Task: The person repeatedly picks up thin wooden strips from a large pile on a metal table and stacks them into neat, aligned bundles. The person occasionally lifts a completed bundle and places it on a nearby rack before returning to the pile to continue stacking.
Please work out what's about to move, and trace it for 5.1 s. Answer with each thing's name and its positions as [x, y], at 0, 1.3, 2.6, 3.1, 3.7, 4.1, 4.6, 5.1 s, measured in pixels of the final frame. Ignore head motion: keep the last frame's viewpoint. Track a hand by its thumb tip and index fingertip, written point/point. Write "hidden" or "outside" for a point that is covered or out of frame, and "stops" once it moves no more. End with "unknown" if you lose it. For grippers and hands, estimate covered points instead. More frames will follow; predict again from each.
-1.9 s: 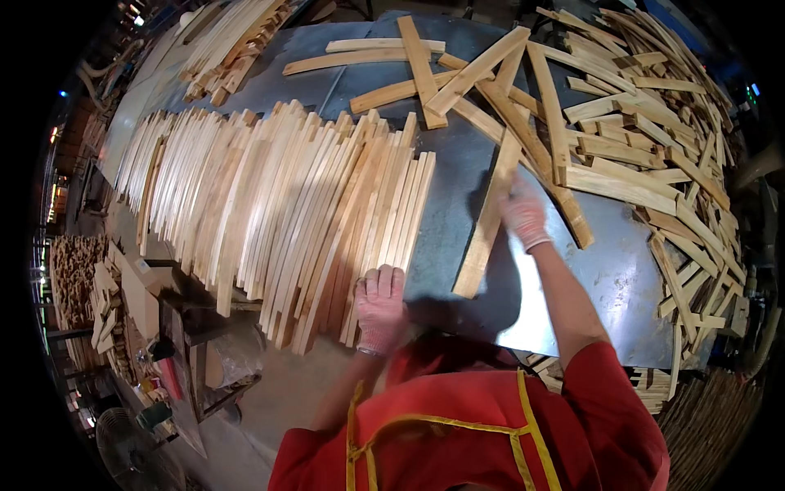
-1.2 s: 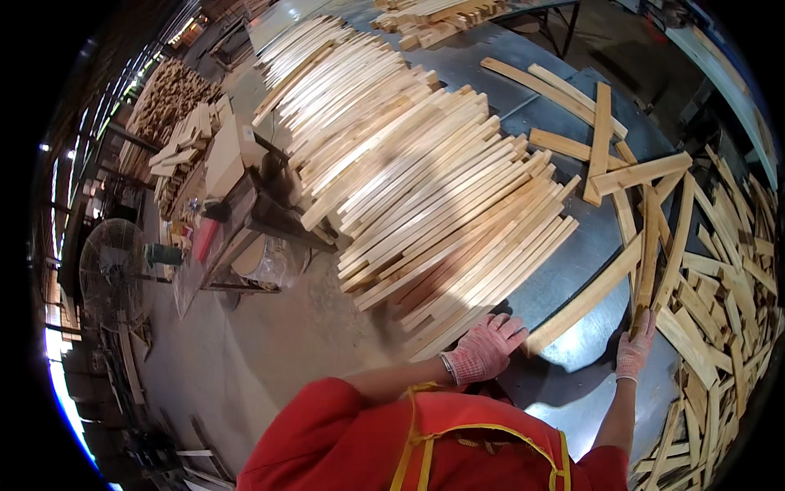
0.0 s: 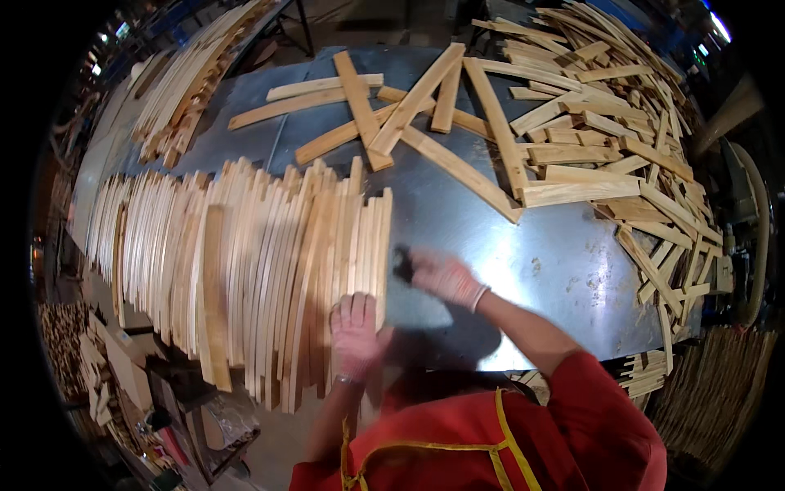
pale wooden strip: [464, 172] [472, 269] [414, 281] [396, 264] hidden hidden hidden hidden
pale wooden strip: [497, 123] [496, 232] [441, 292] [404, 268] [404, 268] [404, 268] hidden hidden
long curved pale strip: hidden [598, 221] [598, 221] [598, 221] [522, 125] [523, 224] [415, 286] [415, 286]
pale wooden strip: hidden hidden hidden hidden hidden [613, 260] [613, 260] [581, 245]
tan wooden strip: hidden hidden hidden hidden hidden hidden [586, 282] [553, 279]
left hand: [388, 327]/[371, 297] [402, 326]/[384, 297] [416, 355]/[401, 330] [402, 345]/[393, 318] [397, 350]/[393, 326] [403, 345]/[393, 325] [398, 342]/[392, 316] [526, 325]/[525, 284]
right hand: [418, 278]/[413, 262] [477, 305]/[497, 272] [438, 331]/[444, 308] [518, 214]/[521, 201] [553, 205]/[566, 182] [516, 303]/[512, 301] [510, 330]/[509, 316] [530, 294]/[534, 283]

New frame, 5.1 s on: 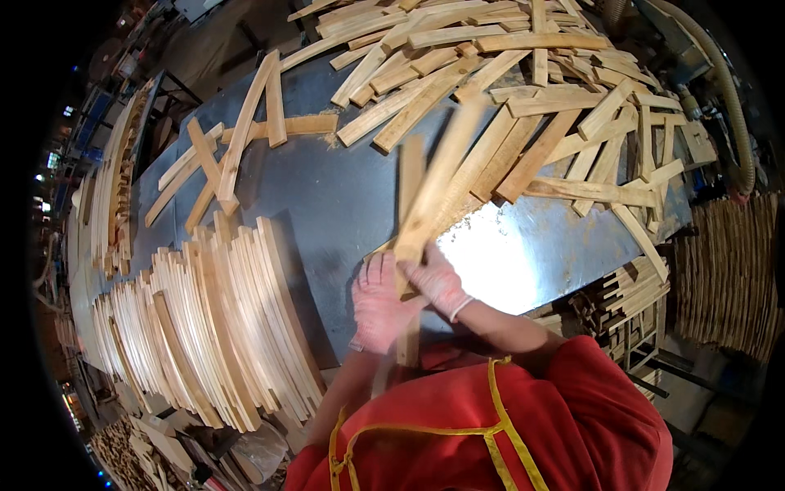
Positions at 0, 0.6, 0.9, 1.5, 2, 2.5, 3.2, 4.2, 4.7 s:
pale wooden strip: [439, 184] [330, 284] [289, 298] [292, 300] hidden hidden hidden hidden hidden
tan wooden strip: [410, 239] [344, 294] [298, 301] [293, 312] [293, 312] hidden hidden hidden hidden
wide pale wooden strip: [476, 166] [476, 166] [476, 166] [466, 202] [443, 231] [370, 293] [307, 284] [306, 300] hidden
tan wooden strip: hidden [354, 210] [354, 210] [354, 210] [397, 161] [400, 284] [308, 297] stops
pale wooden strip: hidden hidden hidden hidden [448, 211] [448, 211] [448, 211] [359, 300] [331, 310]
left hand: [413, 294]/[389, 254] [381, 369]/[364, 350] [352, 379]/[323, 363] [399, 338]/[369, 304] [408, 291]/[394, 261] [359, 389]/[328, 361] [361, 376]/[323, 359] [241, 367]/[225, 358] [316, 364]/[289, 347]
right hand: [405, 260]/[419, 243] [354, 308]/[359, 282] [322, 334]/[328, 307] [419, 274]/[414, 265] [438, 169]/[439, 154] [424, 235]/[421, 235] [335, 320]/[339, 303] [372, 313]/[372, 279] [450, 226]/[441, 209]

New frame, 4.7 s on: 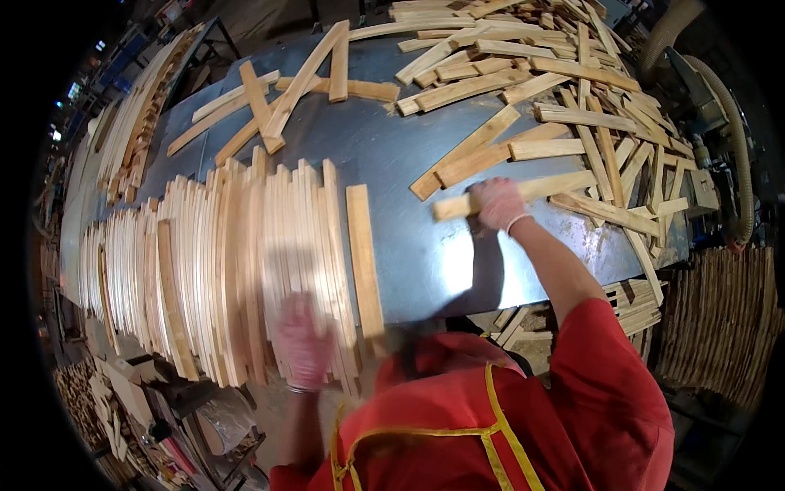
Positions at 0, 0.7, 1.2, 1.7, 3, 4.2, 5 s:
pale wooden strip: [515, 196] [422, 223] [351, 235] [344, 251] hidden hidden hidden
tan wooden strip: [466, 150] [520, 92] [441, 241] [362, 238] [362, 238] hidden hidden
brown wooden strip: [503, 153] [503, 153] [503, 153] [503, 153] [400, 251] [379, 269] [379, 269]
bunch of pale wooden strips: hidden hidden hidden hidden hidden [467, 211] [397, 237]
left hand: [328, 320]/[306, 294] [405, 326]/[391, 303] [374, 334]/[366, 306] [377, 329]/[355, 300] [425, 309]/[397, 285] [362, 316]/[350, 299] [336, 362]/[329, 357]
right hand: [483, 210]/[477, 194] [518, 100]/[511, 85] [444, 188]/[438, 194] [378, 228]/[377, 213] [400, 261]/[407, 241] [473, 232]/[475, 197] [388, 250]/[395, 214]

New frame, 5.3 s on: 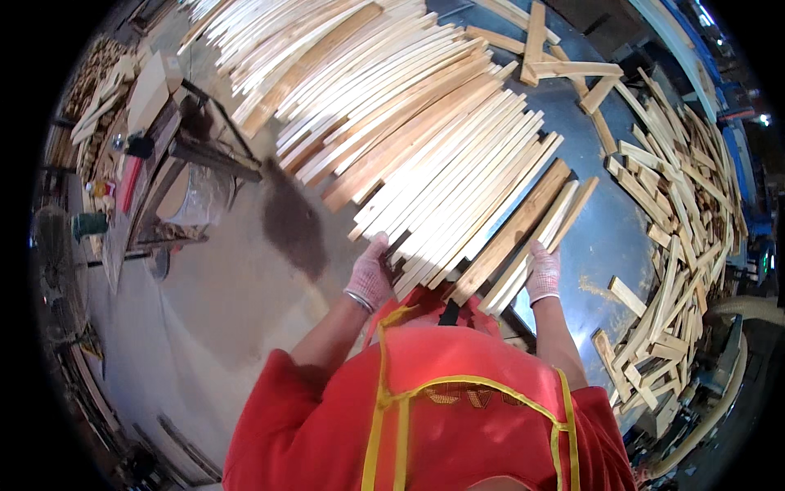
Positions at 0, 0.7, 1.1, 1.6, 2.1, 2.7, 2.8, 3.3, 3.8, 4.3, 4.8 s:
brown wooden strip: [509, 233] [509, 233] [509, 233] [513, 224] [517, 231] [517, 231] [517, 231] [517, 231] [511, 234] [514, 188] hidden
bunch of pale wooden strips: [540, 245] [535, 242] [537, 241] [541, 222] [506, 196] [506, 198] [502, 194] [500, 200] [500, 200] hidden hidden
long pale wooden strip: hidden [451, 142] [462, 149] [469, 151] [473, 159] [502, 183] [499, 179] [432, 137] [428, 136] hidden hidden
left hand: [384, 236]/[394, 241] [335, 189]/[381, 200] [426, 199]/[411, 188] [415, 211]/[406, 201] [439, 232]/[432, 210] [403, 170]/[413, 133] [389, 159]/[402, 126] [365, 108]/[344, 97] [364, 125]/[349, 93] [451, 257]/[469, 226] [440, 250]/[460, 224]
right hand: [531, 240]/[549, 230] [522, 243]/[541, 230] [521, 241]/[538, 229] [531, 214]/[547, 205] [475, 172]/[530, 172] [493, 179]/[528, 166] [489, 175]/[528, 162] [419, 142]/[465, 147] [511, 185]/[542, 177] [569, 241]/[587, 229] [603, 321]/[618, 318]

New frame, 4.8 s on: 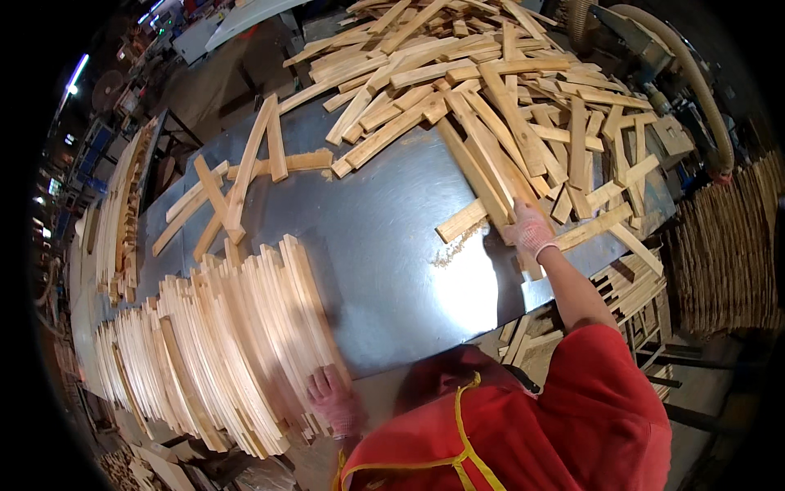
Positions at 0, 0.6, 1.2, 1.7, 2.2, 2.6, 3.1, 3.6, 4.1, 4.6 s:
pair of pale wooden strips: [485, 184] [391, 260] [389, 257] [367, 282] [321, 308] [316, 316] hidden hidden hidden hidden
tan wooden strip: hidden [466, 192] [465, 199] [385, 295] [333, 316] [334, 331] [334, 331] hidden hidden hidden
pair of tan wooden strips: hidden hidden hidden hidden [484, 177] [453, 159] [401, 239] [339, 308] [336, 316] hidden
thin pale wooden strip: hidden hidden hidden hidden hidden hidden hidden [413, 222] [339, 294] [340, 296]
orange-brown wooden strip: hidden hidden hidden hidden hidden [442, 232] [442, 232] [442, 232] [442, 232] [416, 258]
left hand: [347, 388]/[329, 367] [397, 350]/[370, 332] [410, 322]/[384, 312] [398, 345]/[369, 329] [308, 393]/[281, 383] [285, 407]/[260, 391] [409, 337]/[382, 316] [365, 349]/[335, 336] [368, 349]/[337, 332] [370, 349]/[341, 331]
right hand: [508, 231]/[516, 205] [413, 320]/[414, 296] [464, 210]/[467, 180] [390, 317]/[384, 300] [345, 344]/[340, 327] [462, 178]/[473, 154] [405, 286]/[421, 231] [459, 278]/[450, 244] [371, 328]/[364, 303] [427, 267]/[424, 245]

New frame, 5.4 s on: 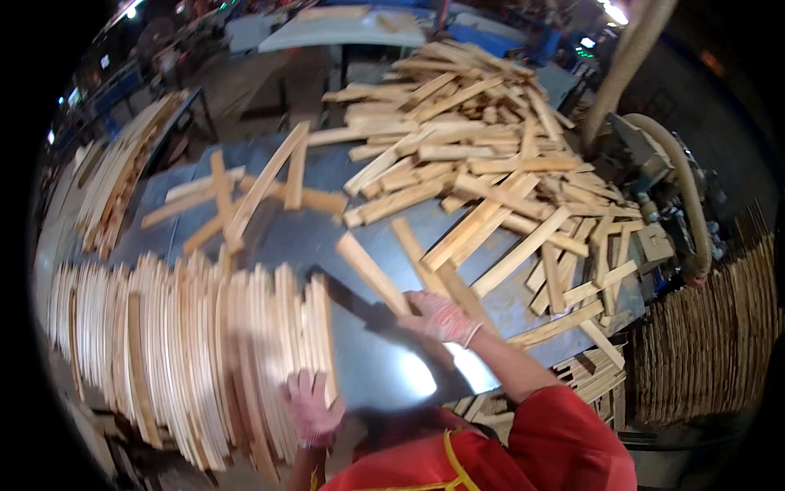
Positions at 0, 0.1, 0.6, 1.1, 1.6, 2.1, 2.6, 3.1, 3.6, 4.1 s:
short pale wooden strip: [380, 285] [387, 284] [325, 336] hidden hidden hidden hidden hidden hidden hidden
pale wooden strip: [423, 264] [423, 264] [401, 294] [402, 279] [339, 345] [339, 337] hidden hidden hidden hidden
long curved pale strip: [521, 252] [521, 252] [521, 252] [521, 252] [521, 252] [429, 288] [343, 327] stops
tan wooden strip: hidden hidden hidden hidden [460, 242] [460, 242] [464, 242] [473, 298] [475, 254] [475, 254]
flat brown wooden strip: [466, 301] [466, 301] [466, 301] [466, 301] [466, 301] [466, 301] [466, 301] [466, 301] [437, 353] [370, 358]
left hand: [341, 402]/[322, 377] [341, 400]/[320, 377] [349, 399]/[322, 372] [349, 394]/[326, 365] [349, 381]/[332, 355] [350, 381]/[341, 356] [356, 384]/[340, 355] [356, 380]/[336, 354] [363, 387]/[346, 358] [367, 388]/[350, 358]
right hand: [399, 321]/[408, 302] [387, 303]/[391, 297] [408, 310]/[418, 288] [413, 340]/[422, 319] [349, 416]/[350, 402] [416, 317]/[429, 287] [431, 263]/[442, 254] [462, 334]/[472, 309] [430, 368]/[437, 341] [395, 331]/[402, 322]

